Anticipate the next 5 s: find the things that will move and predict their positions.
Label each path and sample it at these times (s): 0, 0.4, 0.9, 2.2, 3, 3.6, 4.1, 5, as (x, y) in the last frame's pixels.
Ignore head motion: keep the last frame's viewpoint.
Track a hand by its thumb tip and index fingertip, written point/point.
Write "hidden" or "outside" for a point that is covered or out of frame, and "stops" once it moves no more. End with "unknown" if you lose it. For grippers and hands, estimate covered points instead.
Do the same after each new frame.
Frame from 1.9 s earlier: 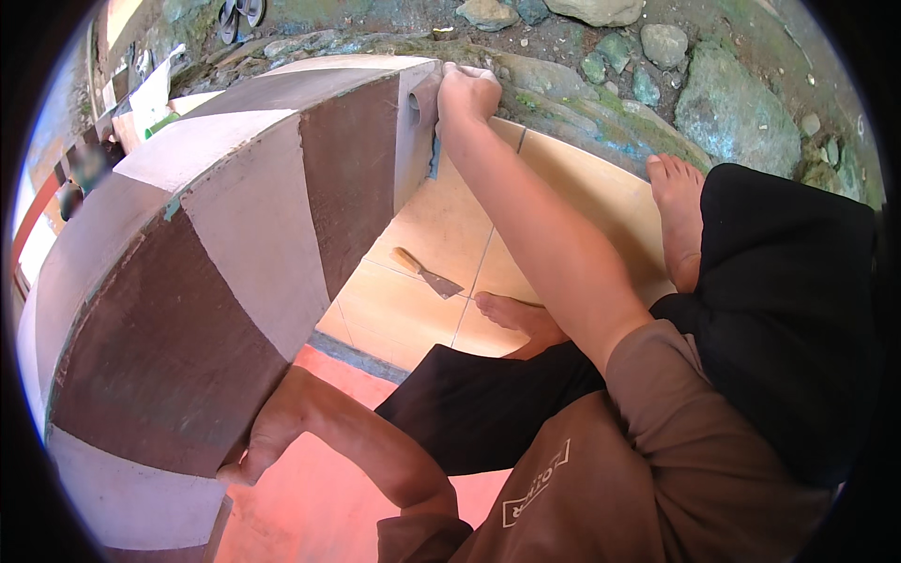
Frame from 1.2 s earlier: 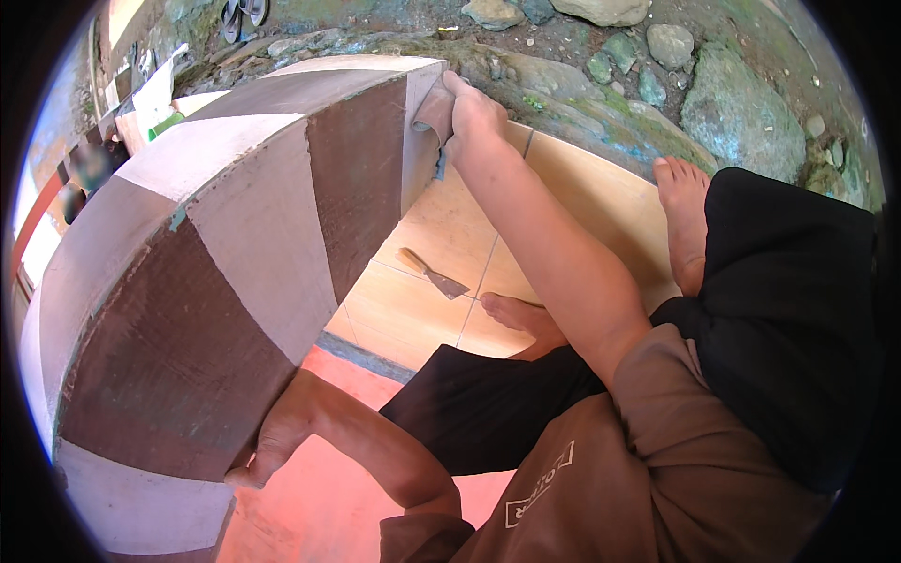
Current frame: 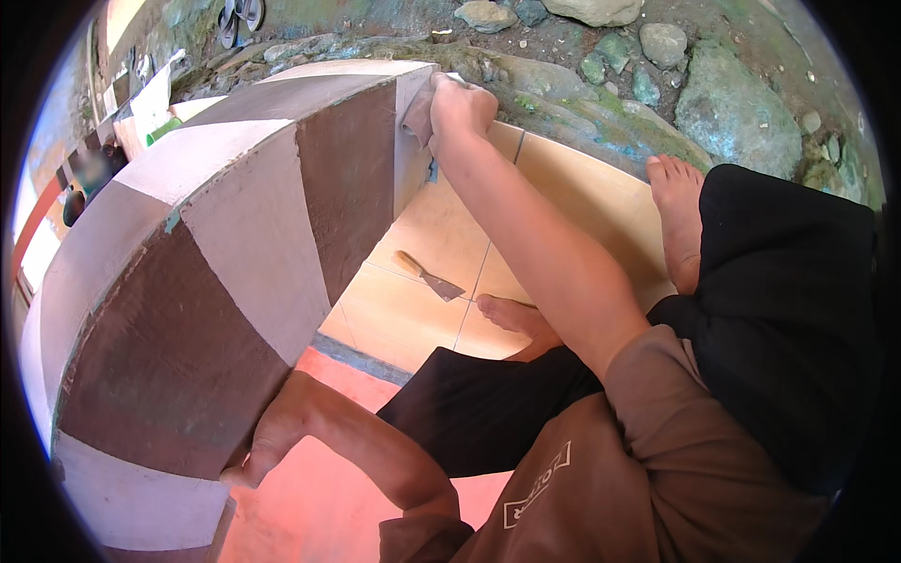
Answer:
folded piece of sandpaper: (420, 114) (417, 114) (397, 128) (440, 110) (433, 115) (437, 130) (448, 105) (431, 120)
left hand: (209, 452)/(199, 435) (212, 457)/(202, 437) (210, 453)/(203, 443) (209, 449)/(198, 427) (205, 462)/(186, 425) (284, 412)/(242, 383) (239, 447)/(213, 390) (214, 447)/(188, 423)
right hand: (433, 77)/(437, 89) (430, 78)/(434, 90) (418, 93)/(417, 101) (449, 74)/(455, 74) (441, 81)/(448, 78) (440, 93)/(453, 90) (459, 78)/(464, 88) (441, 83)/(449, 86)

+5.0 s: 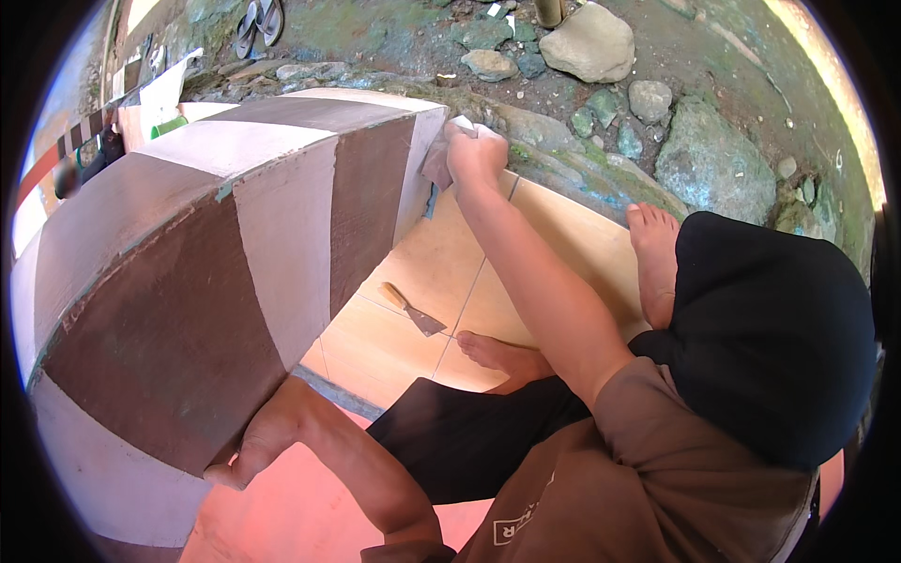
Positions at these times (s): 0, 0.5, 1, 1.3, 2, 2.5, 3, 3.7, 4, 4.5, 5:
folded piece of sandpaper: (438, 158) (459, 137) (435, 152) (439, 158) (455, 137) (457, 126) (439, 147) (453, 134) (446, 143) (445, 144) (439, 150)
left hand: (196, 440)/(170, 411) (199, 450)/(181, 416) (188, 453)/(167, 429) (197, 459)/(173, 425) (194, 442)/(171, 415) stops

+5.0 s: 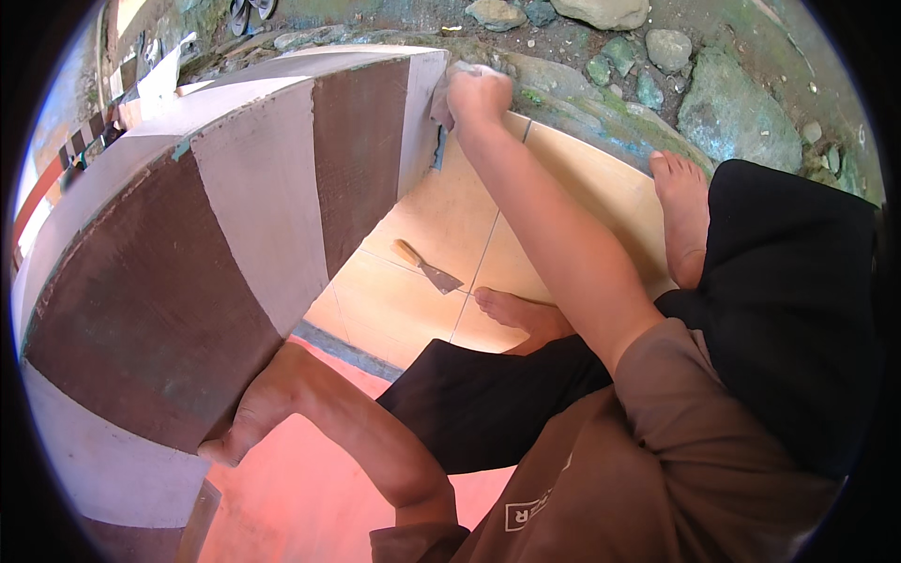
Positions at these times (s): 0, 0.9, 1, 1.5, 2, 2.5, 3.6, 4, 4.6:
folded piece of sandpaper: (442, 101) (470, 91) (458, 101) (432, 121) (438, 116) (432, 116) (469, 69) (453, 78) (429, 139)
right hand: (457, 76)/(457, 80) (464, 82)/(497, 68) (449, 97)/(480, 86) (428, 121)/(449, 122) (447, 110)/(449, 124) (429, 120)/(441, 104) (466, 56)/(465, 58) (458, 60)/(456, 60) (439, 81)/(438, 77)

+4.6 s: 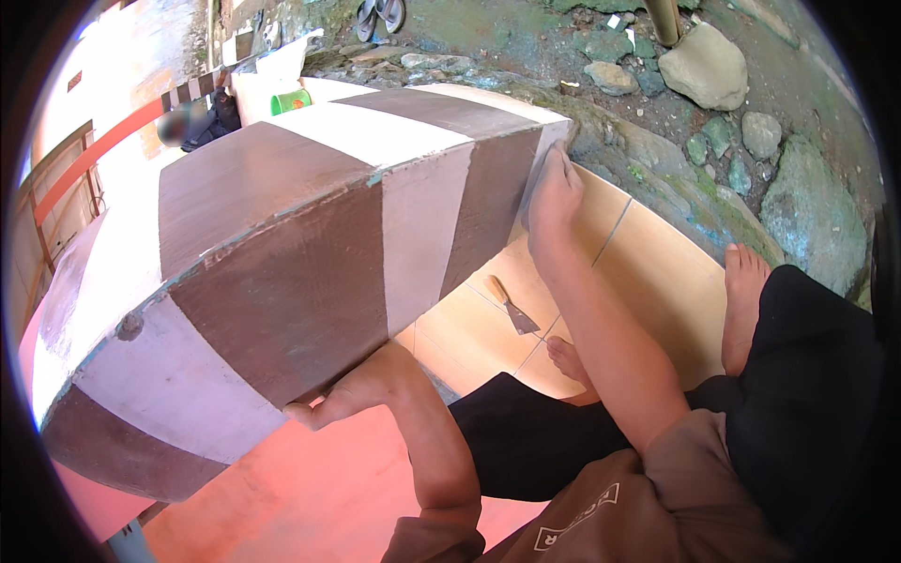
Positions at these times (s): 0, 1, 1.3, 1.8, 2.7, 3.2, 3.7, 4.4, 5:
folded piece of sandpaper: (535, 190) (560, 156) (559, 157) (580, 140) (554, 190) (564, 248) stops
wooden-handled paint scraper: (511, 307) (511, 307) (511, 307) (511, 307) (511, 307) (495, 297) (504, 327) (558, 172) (568, 174)
left hand: (279, 402)/(259, 344) (274, 398)/(271, 373) (275, 392)/(266, 366) (277, 385)/(271, 360) (276, 394)/(256, 362) (278, 397)/(266, 361) (276, 393)/(263, 347) (273, 386)/(253, 336) (274, 381)/(255, 339)
right hand: (557, 145)/(555, 138) (555, 151)/(539, 151) (557, 141)/(543, 147) (571, 137)/(564, 140) (543, 177)/(547, 166) (490, 326)/(483, 319) (516, 337)/(501, 321) (557, 169)/(559, 154) (563, 174)/(564, 154)

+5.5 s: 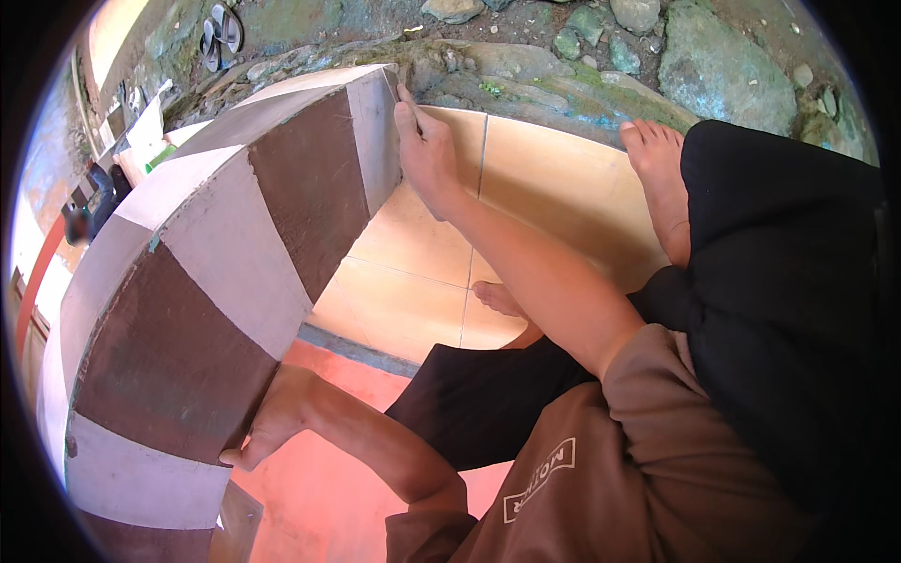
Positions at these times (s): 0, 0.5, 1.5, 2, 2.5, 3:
wooden-handled paint scraper: (405, 107) (390, 110) (389, 135) (374, 153) (386, 127) (388, 129)
right hand: (389, 117)/(391, 104) (377, 115)/(383, 110) (387, 121)/(383, 110) (377, 122)/(379, 107) (388, 102)/(379, 99) (387, 111)/(376, 116)

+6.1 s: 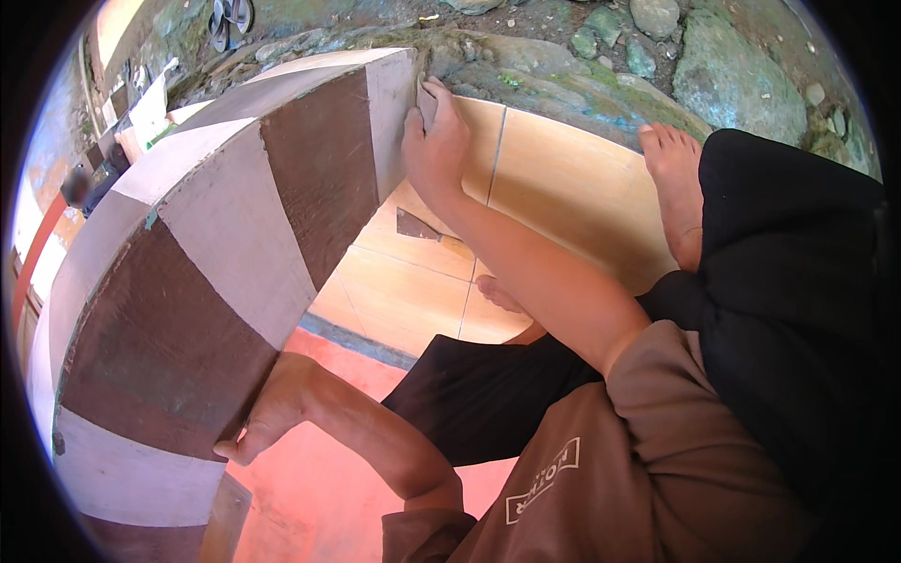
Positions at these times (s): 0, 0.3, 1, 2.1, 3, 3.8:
folded piece of sandpaper: (427, 107) (395, 110) (402, 113) (392, 135) (401, 132) (388, 122)
right hand: (412, 109)/(428, 87) (387, 108)/(397, 95) (418, 65)/(406, 94) (414, 73)/(404, 104) (413, 77)/(402, 97) (422, 64)/(408, 93)

